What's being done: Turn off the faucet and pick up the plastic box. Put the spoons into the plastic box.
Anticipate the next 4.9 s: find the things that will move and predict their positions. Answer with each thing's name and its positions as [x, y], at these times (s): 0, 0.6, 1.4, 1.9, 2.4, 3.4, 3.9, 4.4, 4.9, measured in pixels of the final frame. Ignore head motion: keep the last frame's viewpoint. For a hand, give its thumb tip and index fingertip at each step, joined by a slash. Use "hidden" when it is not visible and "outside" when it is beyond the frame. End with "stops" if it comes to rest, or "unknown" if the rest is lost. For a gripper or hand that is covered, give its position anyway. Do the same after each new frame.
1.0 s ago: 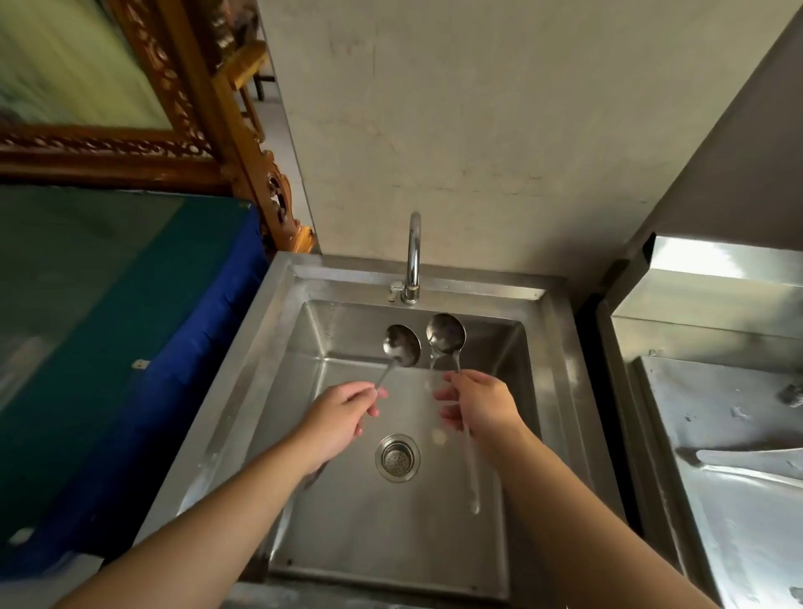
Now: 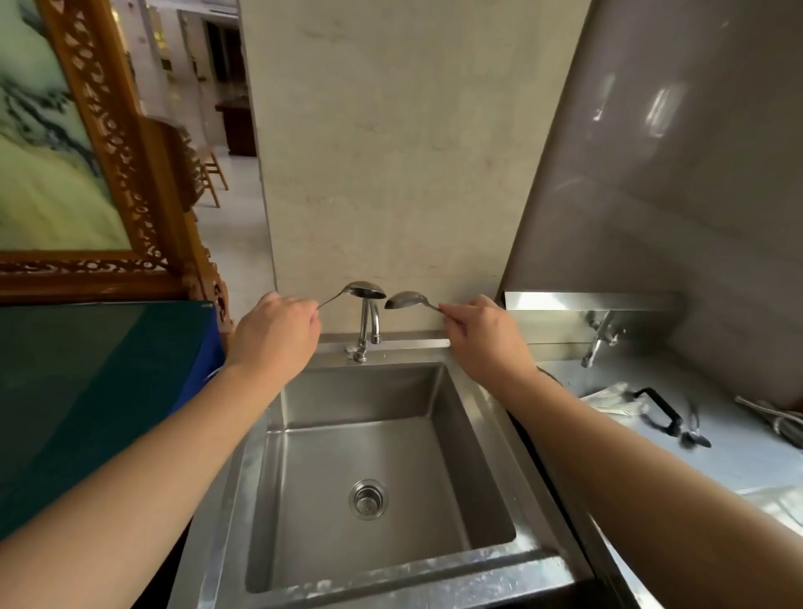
steel ladle spoon: [299, 319] [558, 409] outside outside outside outside stops
steel ladle spoon: [462, 323] [709, 454] outside outside outside outside outside outside outside
left hand: [308, 314]/[302, 337] [567, 389]/[573, 400] outside outside outside outside outside outside outside
right hand: [449, 313]/[438, 301] [691, 423]/[675, 414] outside outside outside outside outside outside outside

